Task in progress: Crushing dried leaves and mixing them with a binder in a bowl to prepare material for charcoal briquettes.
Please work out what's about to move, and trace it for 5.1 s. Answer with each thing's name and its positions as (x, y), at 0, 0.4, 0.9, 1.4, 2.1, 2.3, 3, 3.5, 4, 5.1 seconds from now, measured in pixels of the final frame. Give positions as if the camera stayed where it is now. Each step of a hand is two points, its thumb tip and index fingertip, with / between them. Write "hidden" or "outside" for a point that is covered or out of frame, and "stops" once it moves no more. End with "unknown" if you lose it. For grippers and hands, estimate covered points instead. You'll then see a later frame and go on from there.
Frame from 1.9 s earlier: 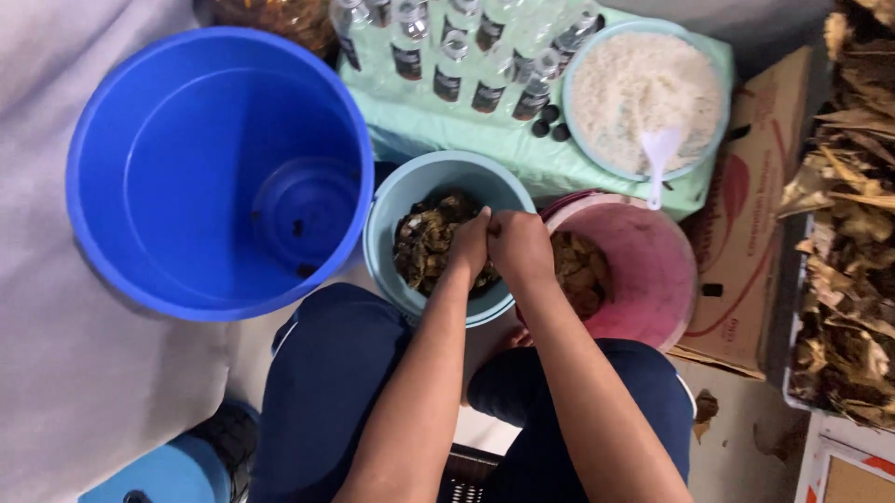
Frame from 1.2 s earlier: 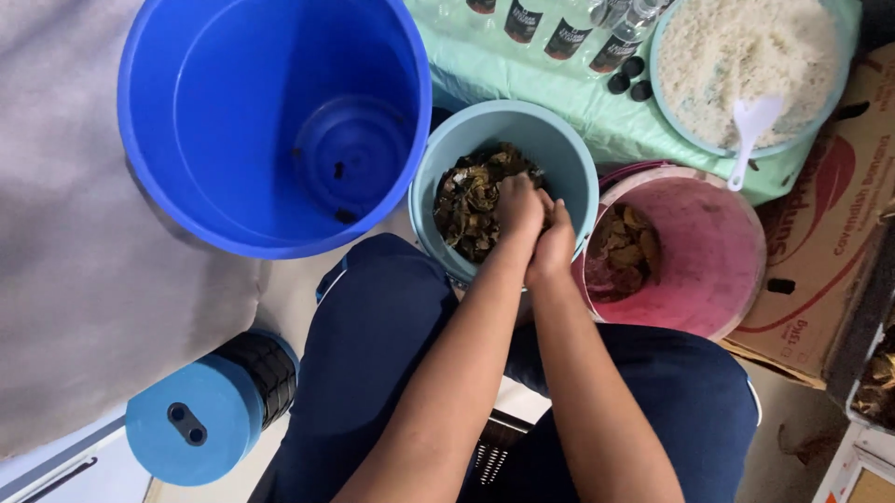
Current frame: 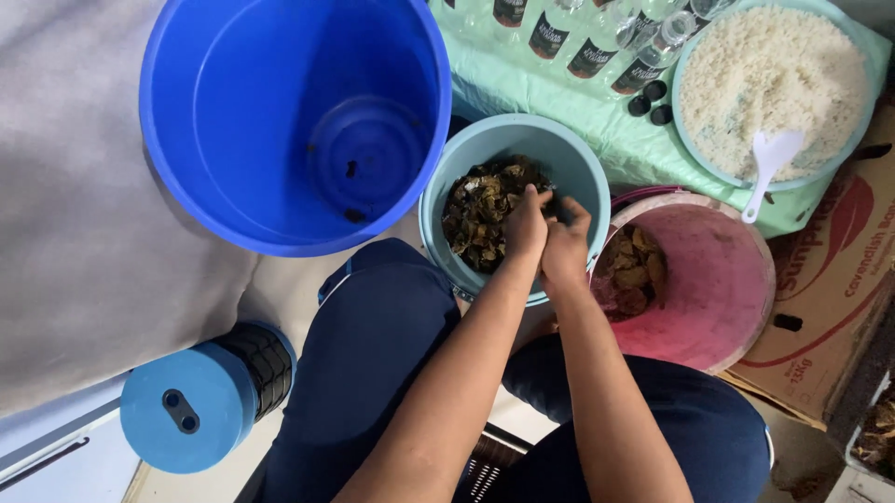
handful of crumbled dried leaves: (554, 210) (544, 200) (525, 217) (549, 223) (563, 241) (571, 286) hidden hidden hidden hidden
small brown dried leaf: hidden hidden hidden hidden hidden hidden hidden outside outside (644, 303)
left hand: (532, 185)/(553, 191) (549, 187)/(556, 203) (511, 178)/(506, 174) (536, 212)/(541, 209) (576, 223)/(569, 220) (592, 265)/(571, 252) (560, 254)/(556, 250) (561, 260)/(559, 254) (567, 260)/(564, 255) (610, 244)/(585, 254)
right hand: (565, 210)/(567, 211) (563, 209)/(559, 171) (545, 203)/(520, 194) (582, 193)/(578, 173) (559, 264)/(572, 227) (562, 297)/(576, 255) (841, 387)/(860, 371) outside outside outside

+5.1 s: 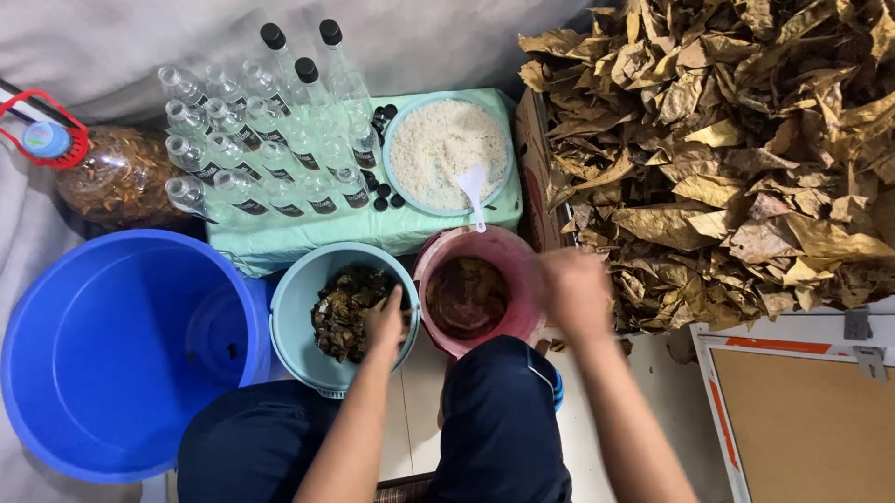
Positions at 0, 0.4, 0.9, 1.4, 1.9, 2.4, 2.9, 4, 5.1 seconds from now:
small brown dried leaf: (442, 313) (380, 338) hidden hidden hidden hidden hidden hidden hidden
tan dried leaf piece: (713, 224) (704, 202) (515, 232) (413, 318) (400, 335) (392, 327) hidden hidden hidden
narrow yellowish dried leaf: hidden hidden hidden hidden hidden (641, 205) (521, 223) (336, 306) hidden
left hand: (400, 290)/(400, 303) (373, 333)/(376, 338) (396, 311)/(398, 317) (409, 308)/(414, 299) (391, 325)/(403, 318) (395, 342)/(395, 319) (387, 324)/(396, 319) (324, 290)/(338, 295) (329, 297)/(339, 298)
right hand: (547, 275)/(544, 273) (699, 209)/(716, 179) (519, 249)/(517, 240) (433, 316)/(430, 305) (669, 237)/(663, 222) (648, 232)/(651, 227) (541, 247)/(537, 230) (328, 316)/(341, 293) (359, 301)/(349, 328)

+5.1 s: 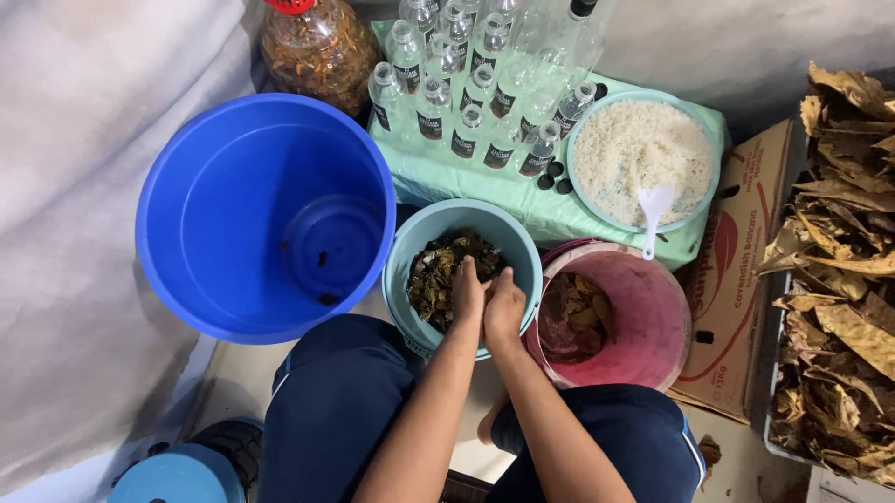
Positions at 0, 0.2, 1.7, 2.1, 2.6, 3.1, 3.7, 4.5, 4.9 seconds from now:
long tan dried leaf: (859, 337) (859, 337) (859, 337) (859, 337) (859, 337) (836, 313) (666, 295) (478, 274) hidden
left hand: (471, 252)/(469, 256) (461, 263)/(480, 266) (443, 235)/(443, 223) (468, 246)/(473, 250) (484, 266)/(486, 273) (510, 283)/(513, 281) (541, 272)/(541, 276) (481, 272)/(482, 280) (487, 253)/(492, 284)
right hand: (507, 271)/(488, 293) (499, 259)/(485, 277) (472, 266)/(467, 245) (479, 270)/(491, 241) (537, 259)/(552, 235) (872, 354)/outside (745, 318)/(739, 300) (894, 298)/outside outside

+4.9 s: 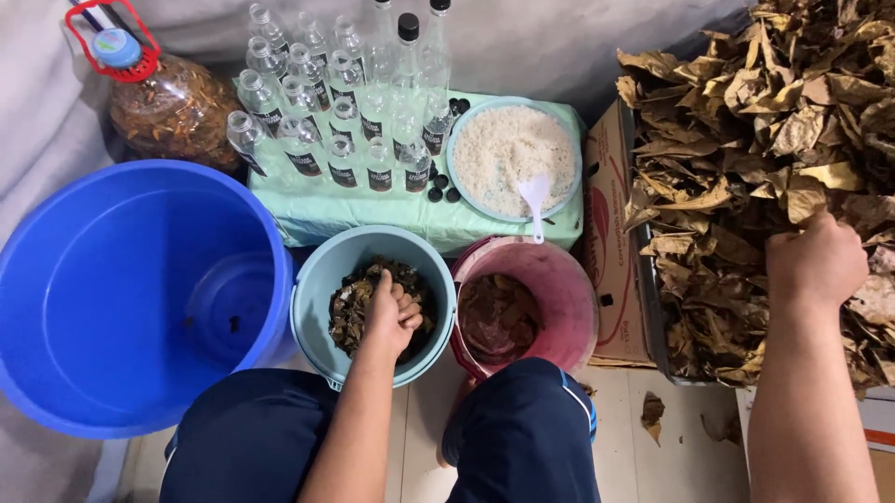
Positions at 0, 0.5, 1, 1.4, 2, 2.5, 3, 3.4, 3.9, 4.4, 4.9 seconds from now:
broad brown dried leaf: (805, 203) (641, 198) (412, 294) (385, 284) hidden hidden hidden hidden hidden hidden hidden
slender golden dried leaf: hidden hidden hidden hidden (795, 206) (785, 200) (631, 201) (400, 260) (373, 284) hidden hidden
left hand: (381, 271)/(390, 298) (405, 260)/(427, 280) (408, 252)/(434, 264) (380, 279)/(390, 282) (388, 277)/(393, 285) (400, 286)/(400, 273) (404, 293)/(417, 291) (404, 255)/(424, 261) (352, 261)/(367, 263) (380, 262)/(376, 250) (371, 266)/(380, 261)
right hand: (795, 245)/(815, 234) (646, 236)/(648, 223) (422, 300)/(422, 297) (485, 289)/(490, 279) (787, 194)/(820, 216) (772, 207)/(773, 207) (627, 256)/(630, 251) (393, 319)/(412, 321) (366, 296)/(366, 285) (382, 273)/(376, 262) (406, 273)/(391, 288)

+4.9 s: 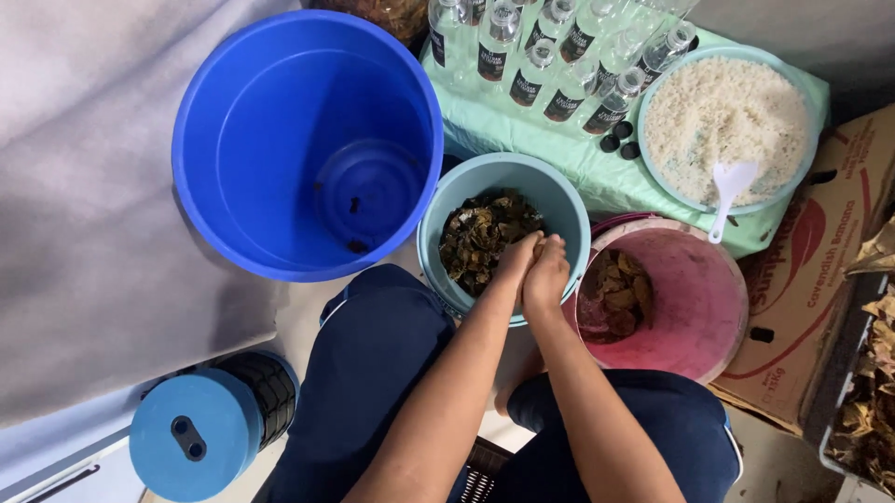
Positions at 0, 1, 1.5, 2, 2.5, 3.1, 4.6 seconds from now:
left hand: (518, 216)/(523, 212) (483, 205)/(501, 209) (482, 198)/(512, 193) (506, 212)/(534, 219) (496, 224)/(507, 220) (545, 234)/(549, 235) (558, 271)/(562, 274)
right hand: (556, 238)/(531, 248) (541, 212)/(536, 185) (531, 222)/(511, 227) (530, 245)/(530, 211) (534, 243)/(509, 257) (532, 240)/(535, 237) outside

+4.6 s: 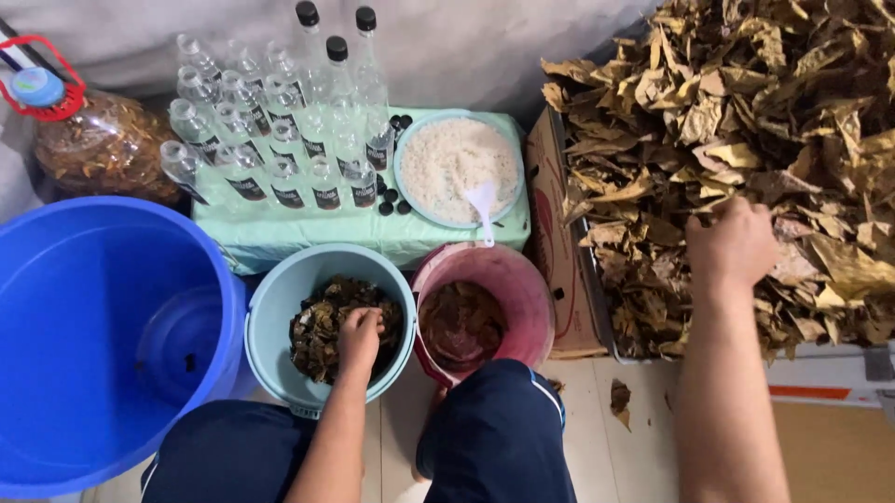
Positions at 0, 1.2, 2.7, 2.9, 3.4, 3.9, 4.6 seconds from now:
yellow-brown dried leaf piece: (720, 207) (399, 275) (377, 326) (375, 323) hidden hidden hidden
pale yellow dried leaf: (734, 155) (734, 155) (706, 175) (628, 196) (340, 301) (316, 302) (329, 314)
left hand: (373, 315)/(382, 315) (389, 284)/(399, 267) (373, 305)/(374, 292) (379, 307)/(381, 292) (338, 277)/(363, 274) (303, 281)/(329, 293) (331, 305)/(345, 308)
right hand: (692, 223)/(721, 218) (400, 318)/(394, 312) (682, 193)/(682, 190) (618, 218)/(618, 216) (351, 320)/(352, 320) (315, 311)/(314, 312) (324, 303)/(326, 300)

